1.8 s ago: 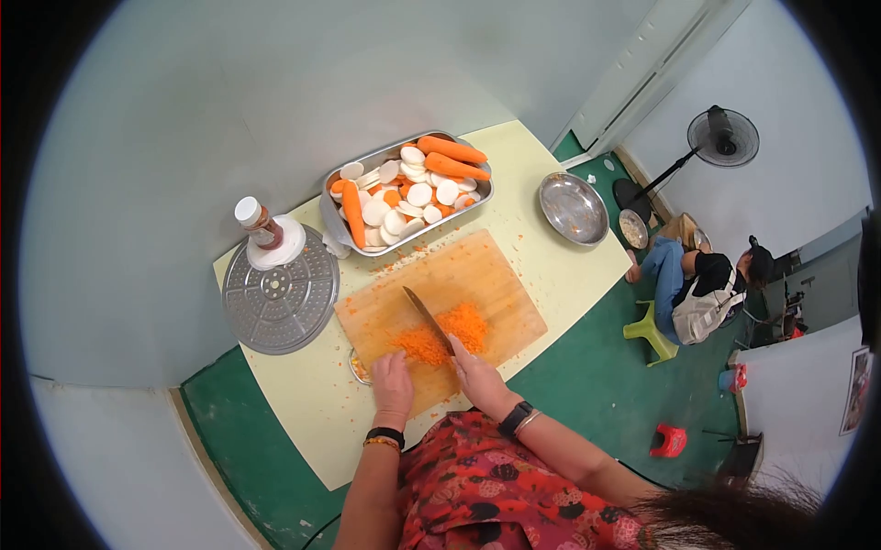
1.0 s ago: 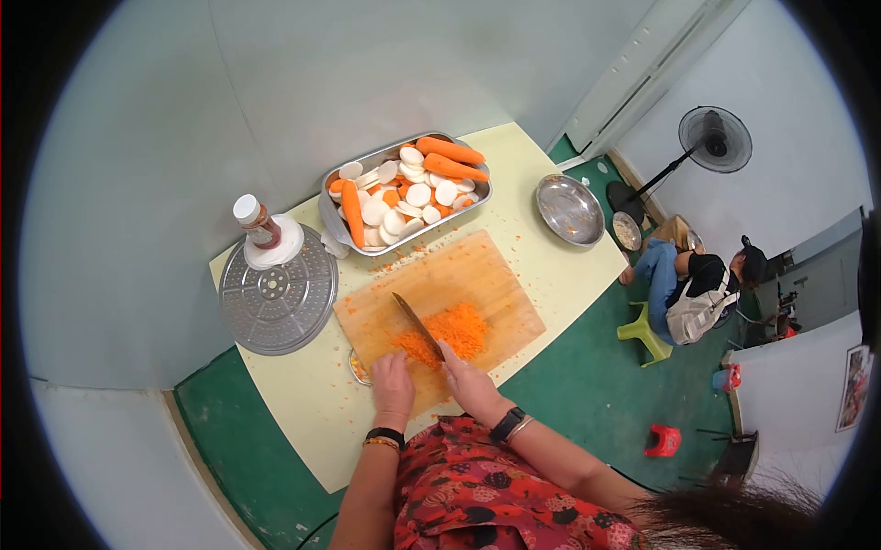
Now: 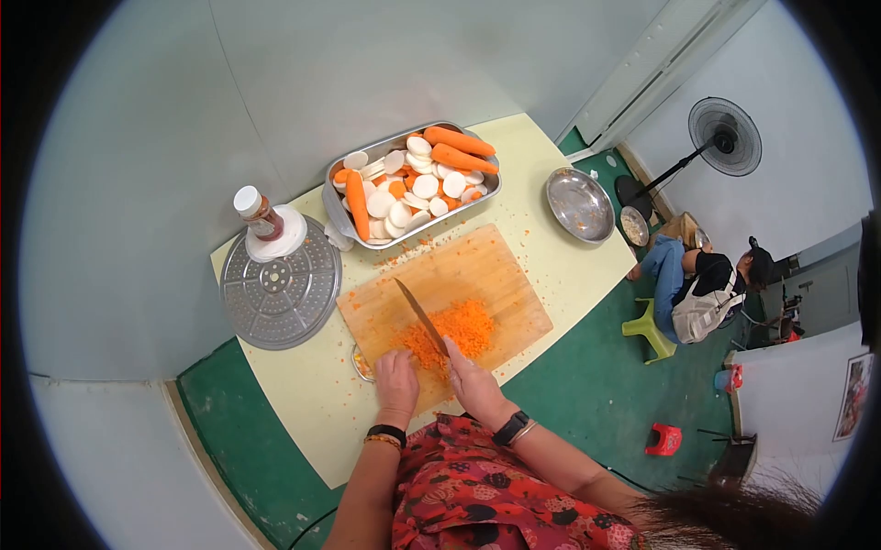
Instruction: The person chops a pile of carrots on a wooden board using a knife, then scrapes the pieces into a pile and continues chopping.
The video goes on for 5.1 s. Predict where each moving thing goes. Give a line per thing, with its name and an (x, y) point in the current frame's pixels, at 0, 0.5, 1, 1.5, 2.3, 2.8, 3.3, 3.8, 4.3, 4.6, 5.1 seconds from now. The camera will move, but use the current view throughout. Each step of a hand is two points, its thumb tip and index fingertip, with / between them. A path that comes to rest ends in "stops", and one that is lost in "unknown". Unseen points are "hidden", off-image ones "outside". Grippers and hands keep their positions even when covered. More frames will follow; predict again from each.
black kitchen knife: (425, 320) (434, 317) (441, 316) (445, 315) (449, 312) (451, 311) (455, 314) (458, 312) (466, 306) (469, 307) (475, 300)
right hand: (451, 370)/(451, 338) (457, 365)/(458, 332) (464, 366)/(464, 334) (467, 365)/(467, 333) (471, 362)/(471, 331) (472, 362)/(474, 330) (474, 361)/(476, 332) (477, 360)/(480, 330) (482, 355)/(486, 324) (483, 351)/(485, 323) (489, 349)/(495, 320)

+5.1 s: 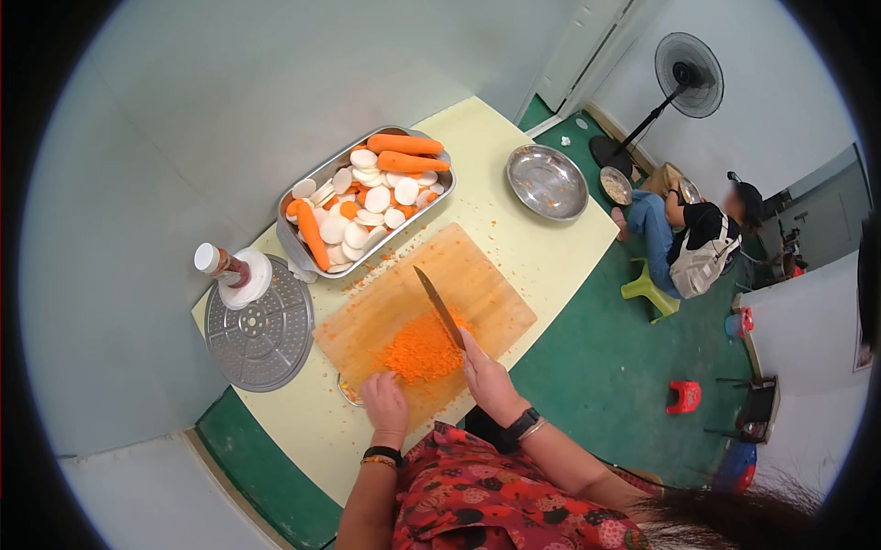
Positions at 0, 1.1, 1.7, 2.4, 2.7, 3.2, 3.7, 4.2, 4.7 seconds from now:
black kitchen knife: (443, 312) (451, 307) (454, 312) (465, 302) (467, 301) (474, 300) (467, 301) (461, 306) (454, 309)
right hand: (466, 359)/(467, 329) (472, 356)/(473, 325) (476, 357)/(477, 327) (483, 350)/(487, 320) (485, 349)/(488, 320) (489, 348)/(494, 319) (485, 348)/(487, 319) (481, 353)/(483, 324) (477, 356)/(477, 325)

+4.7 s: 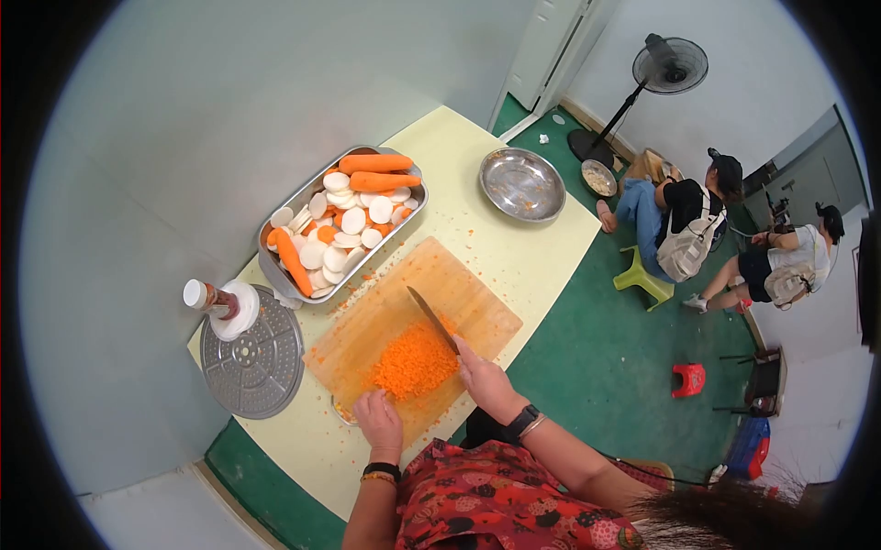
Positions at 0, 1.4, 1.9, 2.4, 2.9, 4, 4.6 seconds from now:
black kitchen knife: (436, 323) (419, 332) (414, 337) (409, 341) (404, 348) (392, 365) (381, 379)
left hand: (384, 402)/(382, 392) (385, 402)/(382, 393) (385, 403)/(382, 392) (384, 402)/(381, 392) (384, 401)/(381, 391) (383, 402)/(361, 387) unknown
right hand: (464, 367)/(461, 337) (452, 378)/(446, 346) (446, 381)/(441, 349) (442, 384)/(437, 352) (438, 388)/(430, 357) (430, 404)/(418, 373) (421, 414)/(408, 385)

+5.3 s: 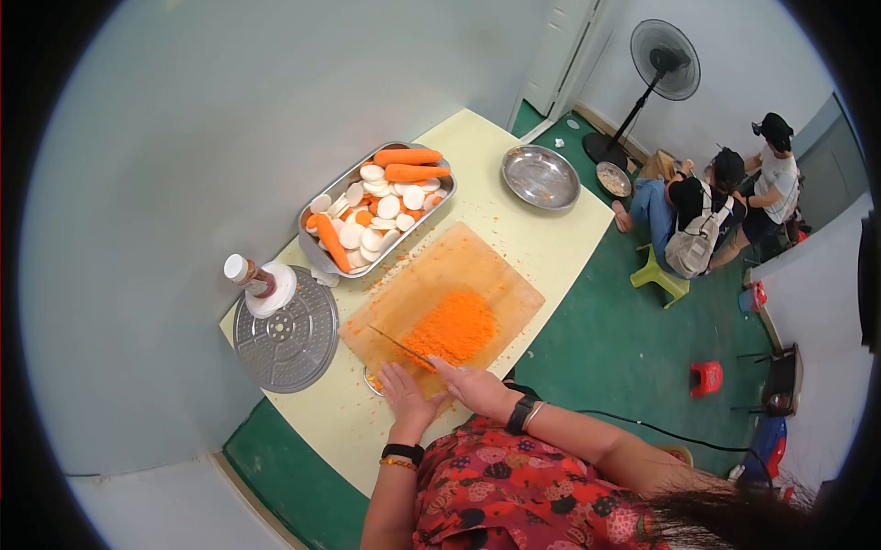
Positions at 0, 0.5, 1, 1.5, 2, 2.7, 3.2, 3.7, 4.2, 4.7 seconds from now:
black kitchen knife: (406, 349) (427, 374) (443, 349) (436, 330) (428, 326) (435, 320) (426, 317) (421, 329) (417, 332) (418, 336)
left hand: (445, 394)/(391, 364) (416, 386)/(368, 364) (422, 390)/(381, 356) (444, 393)/(385, 353) unknown
right hand: (448, 386)/(435, 356) (472, 389)/(463, 377) (483, 358)/(479, 351) (476, 351)/(476, 343) (469, 349)/(471, 344) (467, 343)/(471, 338) (463, 343)/(468, 338) (458, 349)/(463, 344) (457, 352)/(461, 348) (455, 358)/(460, 352)

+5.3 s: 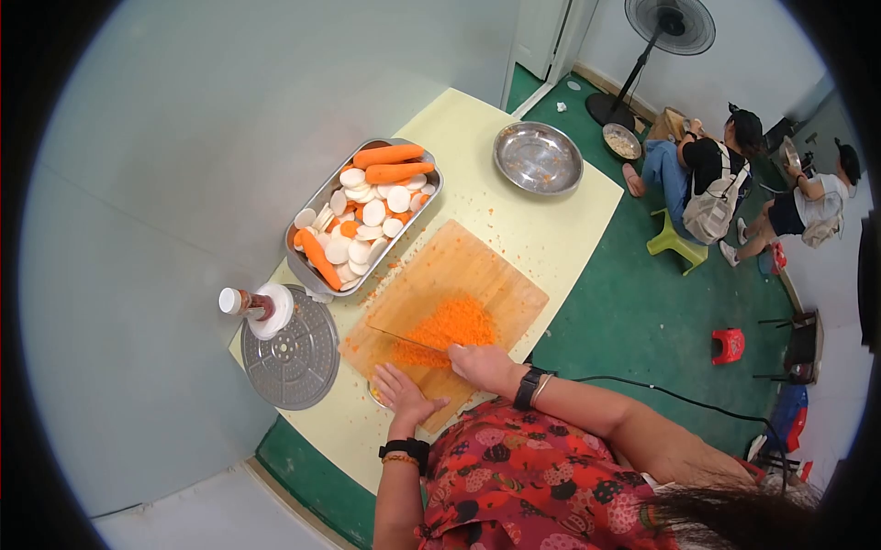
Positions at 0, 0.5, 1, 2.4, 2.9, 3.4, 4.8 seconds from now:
black kitchen knife: (414, 342) (417, 338) (422, 335) (422, 328) (429, 327) (433, 324) (444, 312)
right hand: (454, 364)/(460, 358) (456, 361)/(462, 355) (459, 357)/(463, 351) (459, 353)/(464, 348) (462, 349)/(467, 344) (467, 347)/(471, 343) (476, 336)/(483, 333)

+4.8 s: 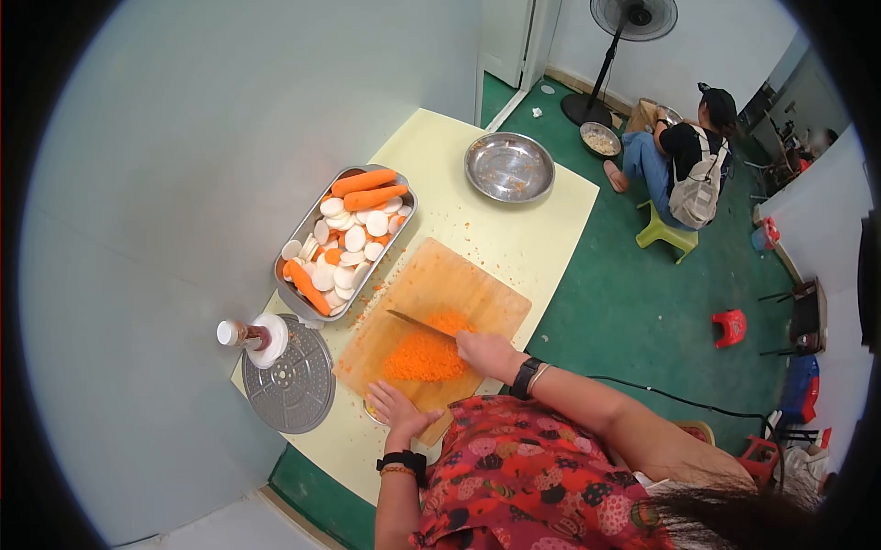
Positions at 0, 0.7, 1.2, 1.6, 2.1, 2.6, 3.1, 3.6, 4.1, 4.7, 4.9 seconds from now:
black kitchen knife: (428, 327) (433, 326) (434, 313) (469, 279) (418, 317) (417, 295) (434, 293) (411, 301) (415, 314) (477, 303) (471, 318)
left hand: (442, 413)/(377, 384) (442, 413)/(377, 384) (442, 413)/(377, 383) (442, 413)/(377, 384) (439, 409)/(379, 384) (376, 364)/(336, 365) (402, 336)/(378, 322) (395, 355)/(376, 341) (396, 373)/(373, 362) (440, 399)/(390, 372) (449, 396)/(400, 367)
right hand: (461, 347)/(468, 344) (465, 343)/(471, 339) (467, 330)/(475, 329) (493, 287)/(506, 296) (446, 316)/(456, 312) (442, 293)/(455, 292) (462, 294)/(475, 298) (436, 300)/(444, 295) (446, 306)/(458, 296) (499, 319)/(506, 326) (492, 338)/(500, 345)

